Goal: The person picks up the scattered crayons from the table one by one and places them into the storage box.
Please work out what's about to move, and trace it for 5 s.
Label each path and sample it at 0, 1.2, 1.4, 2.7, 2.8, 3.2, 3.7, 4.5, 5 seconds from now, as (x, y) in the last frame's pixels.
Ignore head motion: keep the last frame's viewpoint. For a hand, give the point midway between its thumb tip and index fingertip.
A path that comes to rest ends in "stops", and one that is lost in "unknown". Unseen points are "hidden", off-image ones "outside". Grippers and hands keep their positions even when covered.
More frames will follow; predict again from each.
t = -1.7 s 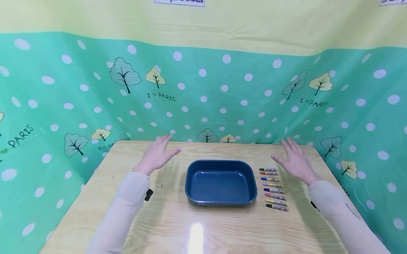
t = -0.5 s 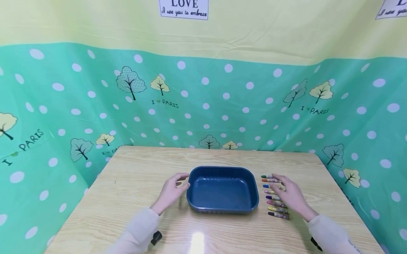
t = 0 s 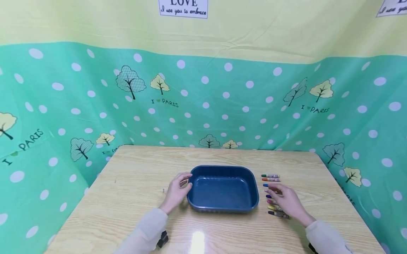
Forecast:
green crayon: (270, 176) (270, 176) (270, 176) (269, 172) (269, 171) (267, 164) (251, 166) (226, 178) (225, 183)
right hand: (267, 189) (279, 170) (275, 170) (269, 173) (270, 172) (267, 166) (252, 166) (225, 179) (223, 184)

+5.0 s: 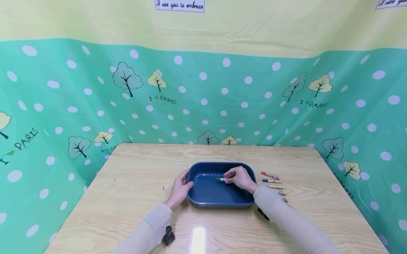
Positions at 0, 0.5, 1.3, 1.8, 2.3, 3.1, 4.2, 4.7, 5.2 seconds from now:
orange crayon: (270, 175) (270, 175) (270, 175) (270, 175) (270, 175) (269, 175) (261, 160) (246, 162) (231, 169)
right hand: (222, 180) (222, 179) (221, 176) (247, 161) (265, 163) (266, 174) (259, 160) (243, 162) (229, 170)

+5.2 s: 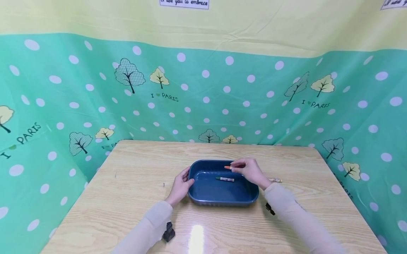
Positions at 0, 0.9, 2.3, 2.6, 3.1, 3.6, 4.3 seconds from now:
orange crayon: (232, 168) (226, 173) stops
right hand: (230, 168) (222, 174) (221, 170) (225, 166) (247, 162) (264, 167) (268, 178)

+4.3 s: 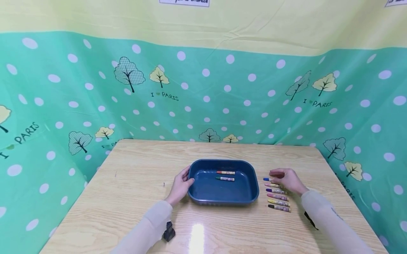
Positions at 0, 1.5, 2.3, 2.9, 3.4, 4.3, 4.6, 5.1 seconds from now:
blue crayon: (272, 179) (262, 165) (239, 166) (229, 169) (228, 172) stops
right hand: (269, 177) (260, 164) (237, 166) (226, 169) (223, 172) stops

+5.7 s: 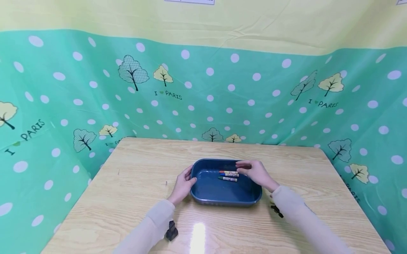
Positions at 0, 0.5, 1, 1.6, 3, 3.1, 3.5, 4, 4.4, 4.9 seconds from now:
peach crayon: (278, 187) (278, 187) (278, 187) (278, 187) (277, 176) (276, 174) (262, 165) (245, 167) (233, 167) (230, 169)
right hand: (235, 168) (255, 166) (271, 170) (277, 181) (272, 174) (272, 173) (259, 164) unknown

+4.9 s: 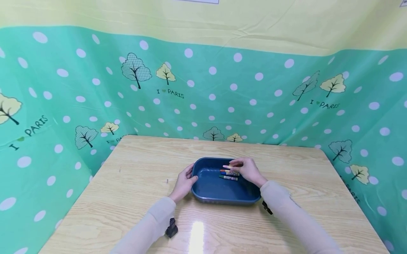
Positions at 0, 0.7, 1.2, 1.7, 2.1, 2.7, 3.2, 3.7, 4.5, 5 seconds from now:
peach crayon: (231, 168) (229, 172) (229, 176) stops
purple crayon: (281, 192) (281, 192) (281, 192) (281, 192) (281, 192) (281, 192) (281, 192) (282, 192) (281, 188) (277, 173)
right hand: (228, 167) (226, 173) (226, 171) (228, 168) (235, 164) (260, 168) (273, 179) (277, 190) (276, 189) (274, 173)

